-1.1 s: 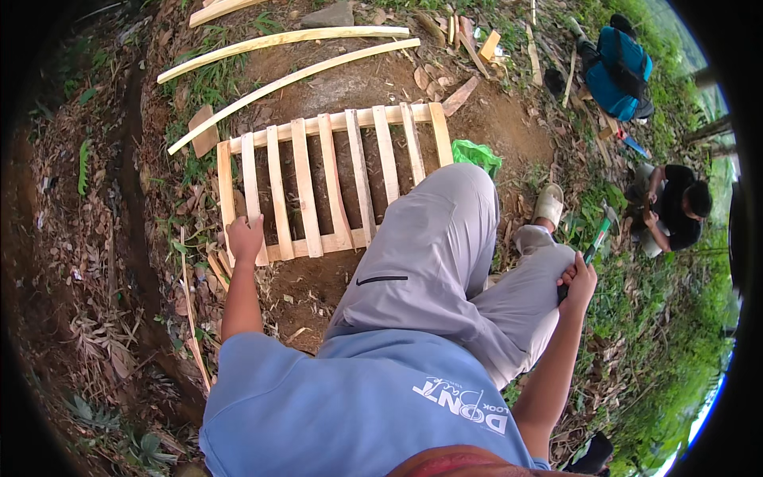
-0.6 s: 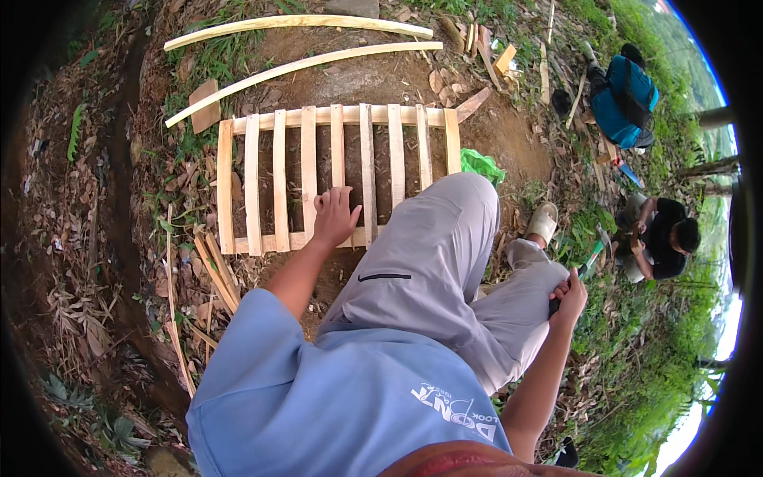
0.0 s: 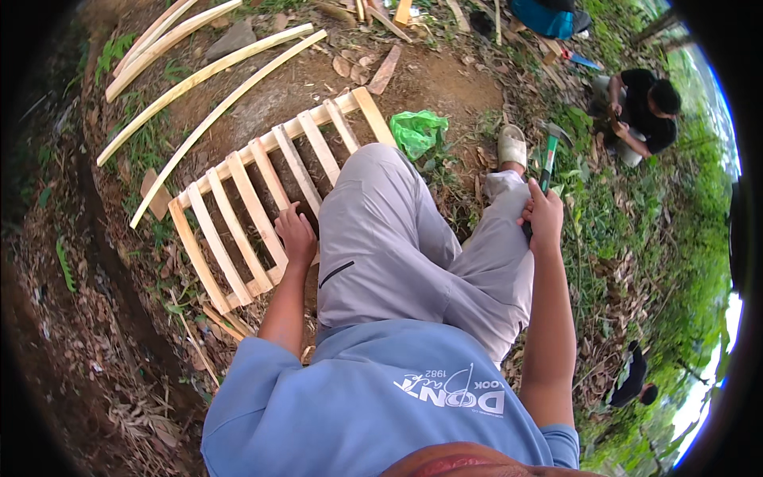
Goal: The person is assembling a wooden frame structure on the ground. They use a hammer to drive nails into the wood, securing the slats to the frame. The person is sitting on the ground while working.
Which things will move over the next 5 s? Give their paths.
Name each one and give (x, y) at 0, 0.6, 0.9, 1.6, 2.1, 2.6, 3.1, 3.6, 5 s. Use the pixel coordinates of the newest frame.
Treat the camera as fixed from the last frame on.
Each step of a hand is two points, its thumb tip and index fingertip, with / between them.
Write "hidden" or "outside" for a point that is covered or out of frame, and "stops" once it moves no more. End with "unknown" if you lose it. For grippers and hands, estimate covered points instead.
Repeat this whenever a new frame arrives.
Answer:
green and black claw hammer: (544, 181) (560, 198) (557, 193) (501, 157) (269, 110) stops
left hand: (304, 212)/(297, 200) (403, 123)/(409, 122) (385, 96)/(389, 91) (504, 138)/(508, 147) (272, 120)/(243, 137) (298, 207)/(273, 197) (315, 198)/(281, 191) (326, 196)/(279, 192) (300, 198)/(271, 193)
right hand: (533, 180)/(531, 194) (551, 196)/(547, 210) (550, 196)/(547, 210) (541, 197)/(529, 195) (546, 202)/(535, 199) (550, 201)/(540, 198) (586, 302)/(582, 300) (570, 418)/(559, 416) (561, 199)/(558, 199)

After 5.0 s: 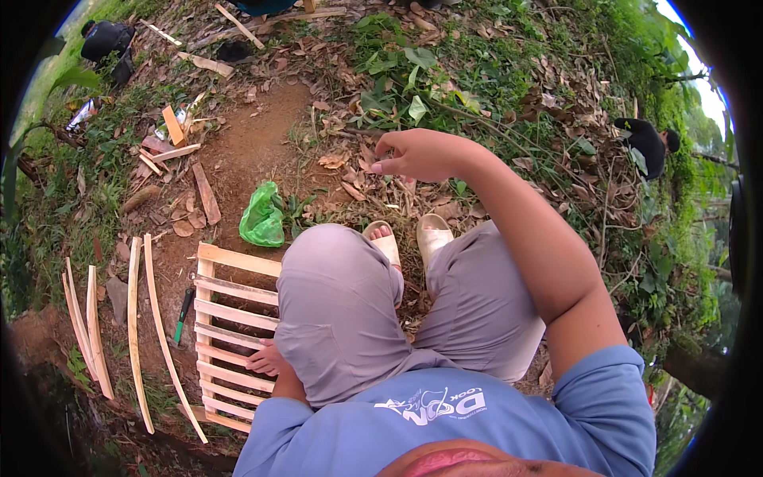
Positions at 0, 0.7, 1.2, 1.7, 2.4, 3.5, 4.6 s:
left hand: (262, 338)/(245, 357) (195, 302)/(191, 307) unknown
right hand: (372, 173)/(381, 159) (492, 154)/(494, 158) (499, 147)/(502, 155) (500, 150)/(502, 158) (516, 146)/(512, 150) (516, 152)/(514, 153) (405, 89)/(407, 24)

